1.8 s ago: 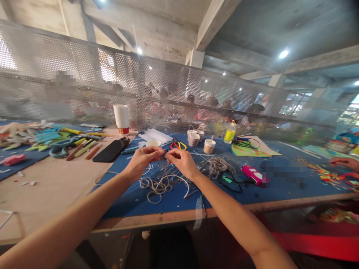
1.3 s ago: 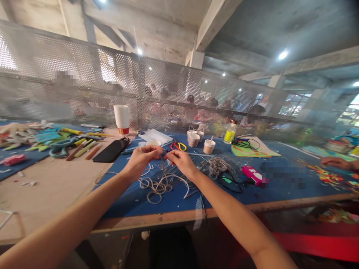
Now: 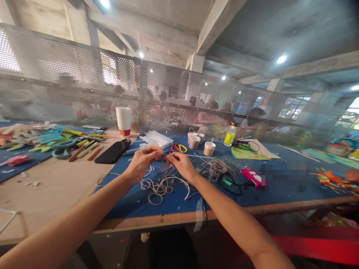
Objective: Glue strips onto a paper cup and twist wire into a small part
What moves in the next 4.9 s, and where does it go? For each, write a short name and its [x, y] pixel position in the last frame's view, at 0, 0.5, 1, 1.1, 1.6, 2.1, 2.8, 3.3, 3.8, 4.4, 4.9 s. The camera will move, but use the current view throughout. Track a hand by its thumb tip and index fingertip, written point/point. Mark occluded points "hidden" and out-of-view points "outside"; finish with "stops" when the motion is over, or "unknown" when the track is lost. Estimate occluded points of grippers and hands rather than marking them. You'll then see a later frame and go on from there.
thin gray wire: [165, 155] [165, 156] [164, 155] [164, 155] [163, 155] [163, 154] [163, 153] [165, 155] [170, 168] [170, 165] [172, 165]
left hand: [163, 152]/[162, 152] [164, 152]/[163, 152] [163, 151]/[162, 153] [162, 151]/[162, 152] [162, 151]/[163, 151] [161, 151]/[162, 152] [162, 150]/[162, 150] [164, 152]/[165, 152] [170, 162]/[171, 164] stops

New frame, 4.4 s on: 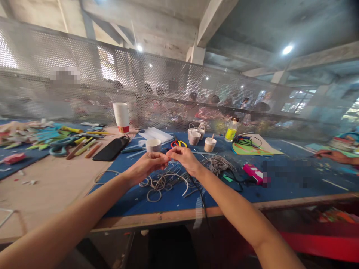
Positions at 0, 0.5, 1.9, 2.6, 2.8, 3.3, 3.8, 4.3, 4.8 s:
thin gray wire: [168, 162] [170, 163] [177, 157] stops
left hand: [168, 159]/[168, 162] [170, 158]/[170, 162] [179, 149]/[178, 152] stops
right hand: [168, 154]/[168, 155] [169, 153]/[168, 154] [178, 144]/[178, 146] stops

